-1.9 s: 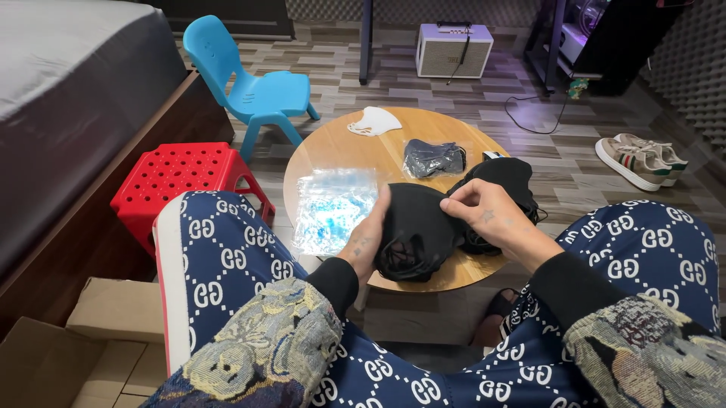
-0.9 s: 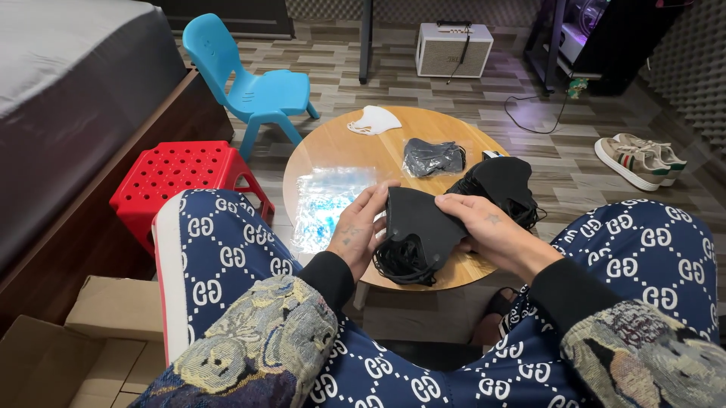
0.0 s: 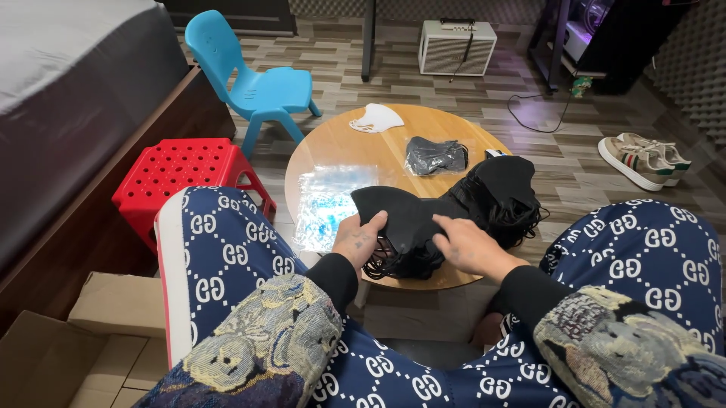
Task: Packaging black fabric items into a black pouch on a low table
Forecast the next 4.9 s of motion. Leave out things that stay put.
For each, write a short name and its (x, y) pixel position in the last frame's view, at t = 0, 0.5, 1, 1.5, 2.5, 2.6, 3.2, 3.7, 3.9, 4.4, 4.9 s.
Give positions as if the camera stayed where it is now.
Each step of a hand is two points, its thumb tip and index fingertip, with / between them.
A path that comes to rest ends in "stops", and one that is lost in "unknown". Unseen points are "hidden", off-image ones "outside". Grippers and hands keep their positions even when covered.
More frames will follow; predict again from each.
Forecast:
stack of black face masks: (395, 223) (393, 222) (392, 222) (391, 218) (414, 232) (415, 232) (419, 234) (422, 234) (421, 236) (419, 236) (389, 227)
left hand: (387, 210)/(379, 218) (384, 210)/(378, 216) (385, 209)/(375, 216) (385, 208)/(377, 214) (408, 209)/(407, 220) (413, 209)/(412, 219) (419, 181)/(409, 212) (391, 184)/(400, 183) (391, 189)/(402, 190) (418, 201)/(420, 213) (386, 209)/(376, 219)
right hand: (439, 236)/(434, 218) (436, 247)/(436, 231) (442, 239)/(450, 206) (455, 212)/(456, 203) (441, 206)/(443, 206) (441, 209)/(443, 208) (442, 208)/(447, 206) (446, 203)/(435, 208) (443, 203)/(428, 216) (436, 196)/(428, 206) (437, 230)/(436, 218)

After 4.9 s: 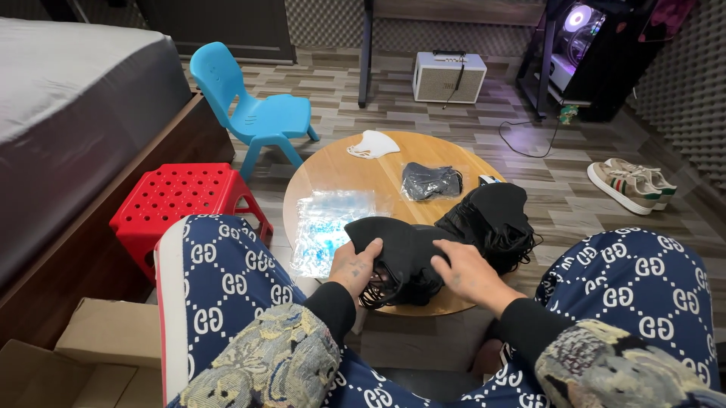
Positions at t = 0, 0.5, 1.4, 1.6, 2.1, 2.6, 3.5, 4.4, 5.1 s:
stack of black face masks: (388, 253) (383, 251) (386, 253) (388, 254) (390, 253) (393, 245) (410, 253) (415, 259) (382, 247)
black face mask: hidden hidden (431, 248) (435, 250) (439, 246) (476, 248) (419, 246) hidden hidden
left hand: (384, 235)/(375, 244) (386, 238)/(370, 243) (387, 239)/(372, 245) (388, 239)/(371, 245) (388, 238)/(376, 243) (386, 230)/(382, 239) (402, 219)/(400, 235) (383, 212)/(396, 211) (377, 236)/(366, 242)
right hand: (435, 256)/(434, 244) (431, 276)/(434, 257) (444, 265)/(455, 238) (448, 258)/(458, 236) (453, 245)/(460, 230) (505, 230)/(495, 227) (436, 233)/(441, 232) (434, 224)/(424, 238) (430, 248)/(430, 239)

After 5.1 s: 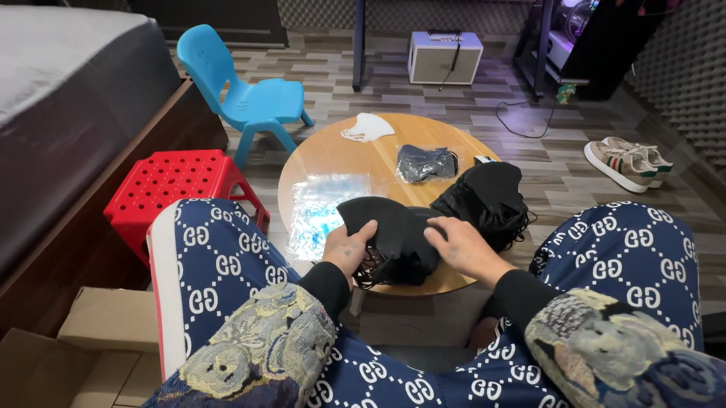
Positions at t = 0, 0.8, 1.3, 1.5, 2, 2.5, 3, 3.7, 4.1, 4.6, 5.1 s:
stack of black face masks: (380, 232) (379, 234) (381, 235) (380, 235) (381, 235) (383, 226) (403, 239) (415, 240) (416, 242) (415, 241) (387, 231)
black face mask: hidden hidden (425, 236) (426, 236) (437, 224) (458, 231) (412, 232) hidden hidden hidden hidden
left hand: (375, 221)/(364, 228) (377, 221)/(367, 228) (378, 223)/(370, 230) (377, 223)/(368, 230) (379, 222)/(368, 228) (381, 214)/(371, 222) (405, 220)/(398, 225) (412, 209)/(408, 221) (386, 195)/(400, 192) (414, 214)/(413, 225) (380, 219)/(374, 226)
right hand: (428, 232)/(428, 223) (435, 244)/(439, 220) (435, 251)/(444, 221) (437, 242)/(447, 226) (453, 215)/(451, 204) (477, 199)/(463, 204) (432, 217)/(437, 213) (436, 204)/(431, 212) (436, 205)/(422, 221) (424, 197)/(422, 215) (431, 231)/(426, 225)

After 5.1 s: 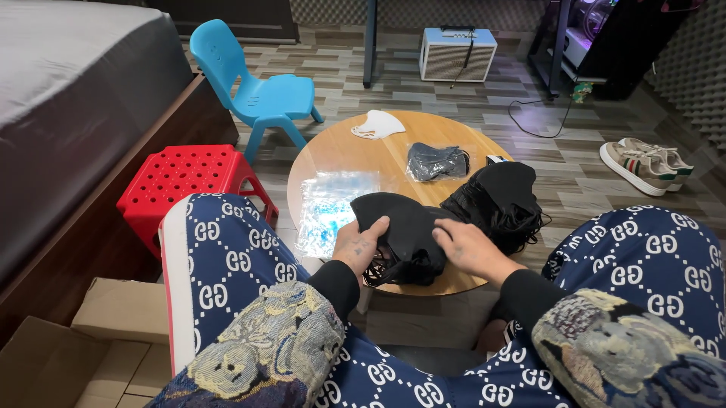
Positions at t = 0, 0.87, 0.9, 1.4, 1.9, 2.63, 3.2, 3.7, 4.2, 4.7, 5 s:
stack of black face masks: (394, 229) (390, 230) (390, 230) (390, 227) (395, 222) (415, 236) (418, 236) (424, 239) (424, 237) (383, 221) (379, 218)
black face mask: hidden (432, 233) (432, 233) (450, 221) (439, 245) (424, 228) hidden hidden hidden hidden hidden
left hand: (386, 217)/(380, 224) (387, 217)/(379, 225) (387, 217)/(379, 225) (386, 215)/(380, 223) (398, 213)/(390, 220) (413, 214)/(410, 224) (409, 207)/(410, 223) (392, 191)/(407, 191) (423, 221)/(418, 229) (378, 215)/(373, 224) (378, 212)/(371, 221)
right hand: (438, 230)/(432, 224) (441, 247)/(449, 221) (442, 246)/(450, 222) (467, 203)/(466, 198) (455, 218)/(445, 227) (440, 207)/(446, 208) (436, 201)/(436, 203) (442, 206)/(429, 224) (438, 195)/(433, 207) (439, 238)/(433, 229) (436, 256)/(434, 242)

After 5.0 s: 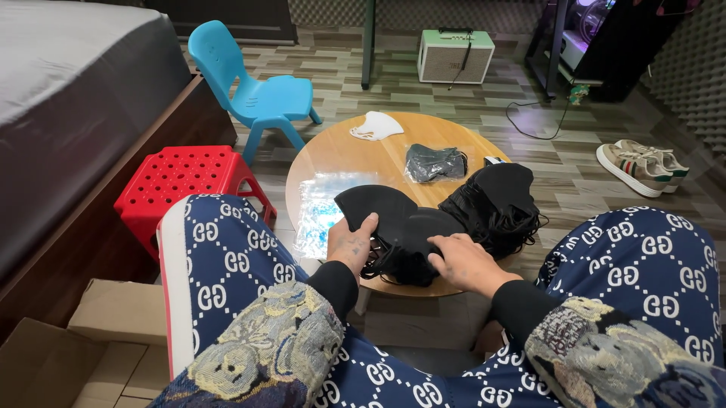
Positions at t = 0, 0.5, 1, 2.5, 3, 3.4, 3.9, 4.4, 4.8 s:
stack of black face masks: (377, 218) (381, 223) (384, 221) (419, 236) (426, 236) (423, 239) (427, 239) (435, 235) (443, 237)
black face mask: (429, 235) (428, 234) (446, 224) (426, 229) hidden hidden hidden hidden hidden
left hand: (376, 212)/(369, 220) (377, 216)/(370, 226) (379, 215)/(373, 224) (420, 196)/(407, 216) (393, 185)/(399, 185) (394, 192)/(406, 191) (416, 219)/(405, 215) (403, 212)/(383, 217) (323, 226)/(307, 230)
right hand: (433, 255)/(432, 242) (439, 250)/(449, 219) (471, 209)/(468, 204) (445, 210)/(449, 204) (443, 201)/(439, 218) (439, 203)/(431, 223) (440, 197)/(442, 203) (436, 219)/(443, 223) (446, 220)/(450, 231)

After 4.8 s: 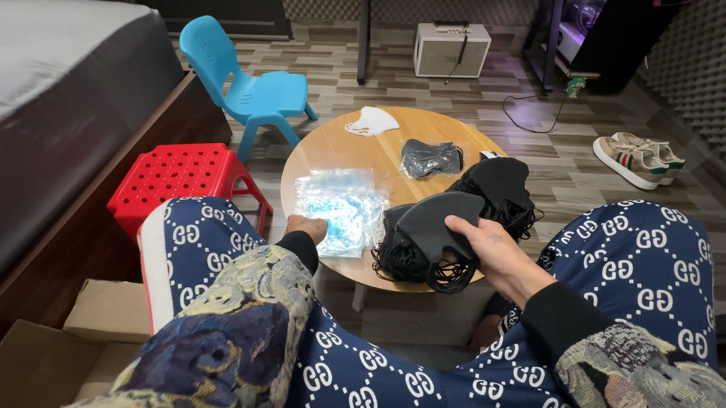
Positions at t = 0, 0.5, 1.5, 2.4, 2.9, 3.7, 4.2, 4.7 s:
stack of black face masks: (440, 233) (439, 234) (434, 236) (459, 188) (433, 223) (433, 221) (429, 224) (425, 224)
clear plastic bag: (339, 213) (343, 213) (370, 195) (405, 228) (397, 229) (417, 223) (416, 222) (425, 225)
left hand: (321, 224)/(305, 228) (318, 246)/(319, 239) (385, 192)/(379, 182) (400, 212)/(395, 205) (415, 224)/(412, 212) (397, 169)/(369, 142) (407, 207)/(396, 200) (421, 216)/(406, 212)
right hand: (442, 216)/(447, 227) (443, 219)/(446, 228) (441, 223)/(447, 229) (465, 189)/(464, 181) (439, 224)/(438, 217) (451, 221)/(454, 228) (448, 221)/(439, 218) (436, 219)/(431, 215)

